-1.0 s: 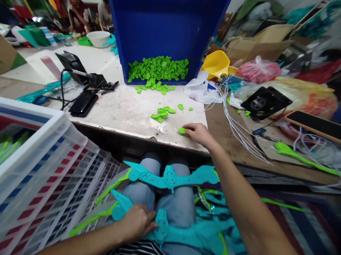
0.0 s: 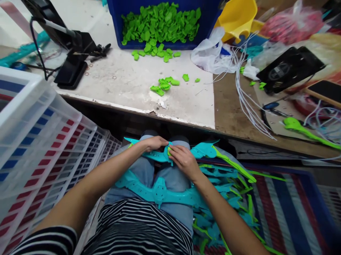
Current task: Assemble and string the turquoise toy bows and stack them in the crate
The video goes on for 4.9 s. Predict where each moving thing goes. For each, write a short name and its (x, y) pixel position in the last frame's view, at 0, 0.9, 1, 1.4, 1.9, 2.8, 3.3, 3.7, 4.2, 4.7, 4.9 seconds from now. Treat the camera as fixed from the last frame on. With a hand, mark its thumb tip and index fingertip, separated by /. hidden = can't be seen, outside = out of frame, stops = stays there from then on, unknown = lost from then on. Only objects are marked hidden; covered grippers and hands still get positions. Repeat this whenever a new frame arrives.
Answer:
turquoise toy bow: (169, 152) (171, 153) (172, 153) (173, 153) (171, 161) (171, 154) (173, 153) (169, 153) stops
turquoise toy bow: (159, 192) (159, 192) (159, 192) (159, 192) (159, 192) (159, 192) (159, 192) (159, 192) (160, 187) (161, 184) (160, 182)
small green plastic cap: (185, 77) (185, 77) (185, 77) (189, 80) (191, 108) (171, 157) hidden hidden hidden hidden hidden
small green plastic cap: hidden hidden hidden hidden hidden hidden hidden (174, 81) (184, 82) (197, 110) (194, 113)
left hand: (173, 144)/(170, 148) (171, 150)/(171, 143) (172, 158)/(173, 146) (164, 159)/(173, 148) (165, 163)/(171, 156) (174, 155)/(169, 150) (171, 157)/(172, 149) (162, 166)/(170, 158) (163, 187)/(165, 171) (165, 180)/(165, 168) (164, 175)/(165, 171)
right hand: (169, 155)/(165, 151) (180, 117)/(177, 116) (189, 93)/(182, 88) (188, 83)/(183, 81) (188, 113)/(188, 107) (170, 159)/(172, 151) (170, 160)/(174, 147) (170, 95)/(167, 91) (180, 86)/(180, 85) (191, 110)/(193, 107) (190, 114)/(191, 112)

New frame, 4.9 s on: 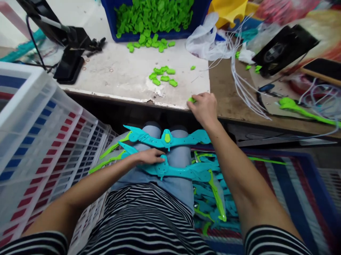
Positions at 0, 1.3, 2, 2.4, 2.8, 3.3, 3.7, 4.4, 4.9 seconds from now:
turquoise toy bow: (161, 167) (161, 168) (166, 169) (161, 175) (162, 174) (161, 172) (161, 174) (163, 171) (158, 172)
small green plastic cap: (191, 100) (161, 169) hidden hidden hidden hidden hidden hidden (158, 171)
small green plastic cap: hidden hidden (185, 87) (194, 96) (199, 95) (182, 130) (161, 173) (161, 178) hidden
left hand: (165, 161)/(166, 158) (163, 164)/(165, 159) (166, 178)/(168, 165) (170, 169)/(160, 169) (169, 168)/(159, 167) (164, 170)/(163, 168) (164, 168)/(162, 168) (166, 177)/(163, 170) (153, 181)/(163, 176)
right hand: (187, 102)/(189, 100) (161, 168)/(162, 155) (189, 86)/(186, 88) (195, 93)/(196, 95) (202, 94)/(204, 94) (180, 135)/(180, 130) (161, 181)/(158, 176) (157, 180)/(162, 161) (210, 174)/(212, 166)

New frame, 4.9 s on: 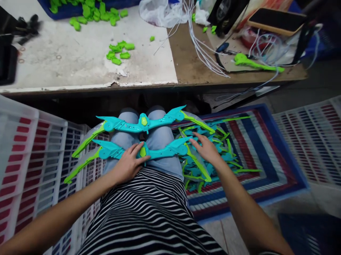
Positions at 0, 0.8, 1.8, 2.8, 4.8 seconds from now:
turquoise toy bow: (143, 152) (148, 165) (138, 153) (141, 149) (143, 148)
left hand: (141, 162)/(149, 155) (192, 153)/(183, 149) (177, 151)/(179, 137) (169, 138)/(169, 133) (208, 38)/(202, 23)
right hand: (190, 140)/(192, 134) (199, 159)/(199, 156) (208, 120)/(204, 123) (227, 100)/(233, 99) unknown

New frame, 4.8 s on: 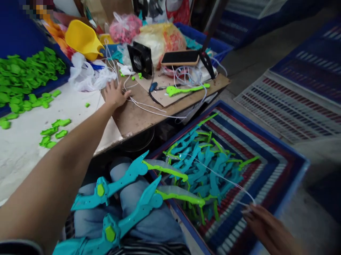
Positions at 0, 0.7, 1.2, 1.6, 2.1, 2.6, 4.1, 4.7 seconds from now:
turquoise toy bow: (101, 191) (101, 191) (101, 191) (101, 191) (101, 191) (101, 191) (98, 194) (107, 186)
turquoise toy bow: (110, 232) (105, 234) (105, 235) (106, 237) (107, 242) stops
small green plastic cap: (100, 190) (100, 190) (100, 190) (100, 190) (100, 190) (100, 190) (98, 192) (106, 184)
small green plastic cap: (110, 234) (105, 236) (106, 238) (106, 239) (107, 242) stops
white bow string: hidden (192, 178) (188, 183) (189, 187) (159, 208) hidden (155, 217) (155, 217)
white bow string: hidden (197, 189) (196, 195) (195, 196) (197, 188) (205, 199) (178, 179) (110, 215)
left hand: (130, 90)/(121, 81) (188, 207)/(190, 207) (200, 207)/(198, 211) (201, 206)/(199, 209) (132, 246)/outside unknown

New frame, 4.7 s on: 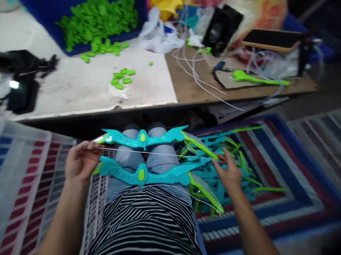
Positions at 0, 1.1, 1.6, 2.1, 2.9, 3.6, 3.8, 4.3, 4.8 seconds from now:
turquoise toy bow: (143, 139) (160, 142) (151, 141) (141, 139) (122, 142) (134, 146) (133, 147) (135, 146) (137, 150)
small green plastic cap: (143, 137) hidden hidden (139, 146) hidden hidden hidden hidden hidden
white bow string: (155, 153) (130, 145) (129, 139) (127, 140) (119, 132) (145, 141) (144, 141) (144, 138) (147, 143)
left hand: (85, 139)/(86, 147) (73, 129)/(81, 132) (76, 119)/(81, 121) (77, 115)/(80, 119) (83, 127)/(88, 123) (70, 123)/(70, 123) (69, 123)/(67, 125) (74, 126)/(72, 126) (76, 130)/(78, 128)
right hand: (213, 159)/(221, 148) (136, 137)/(131, 133) unknown

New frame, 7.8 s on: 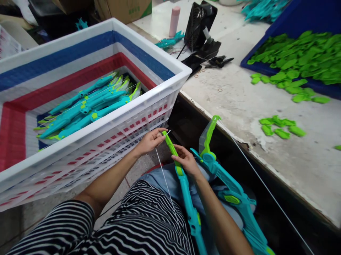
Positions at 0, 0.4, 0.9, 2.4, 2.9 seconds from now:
turquoise toy bow: (194, 220) (195, 220) (198, 224) (203, 221) (198, 229)
white bow string: (168, 188) (169, 189) (179, 190) (188, 189) (178, 194)
left hand: (168, 136)/(169, 131) (170, 135)/(170, 132) (172, 138)/(177, 138) (180, 133)/(178, 133) (175, 139)/(175, 140)
right hand: (171, 157)/(171, 146) (171, 131)/(169, 129) (216, 110)/(213, 114) (179, 131)/(175, 131) (176, 138)/(174, 140)

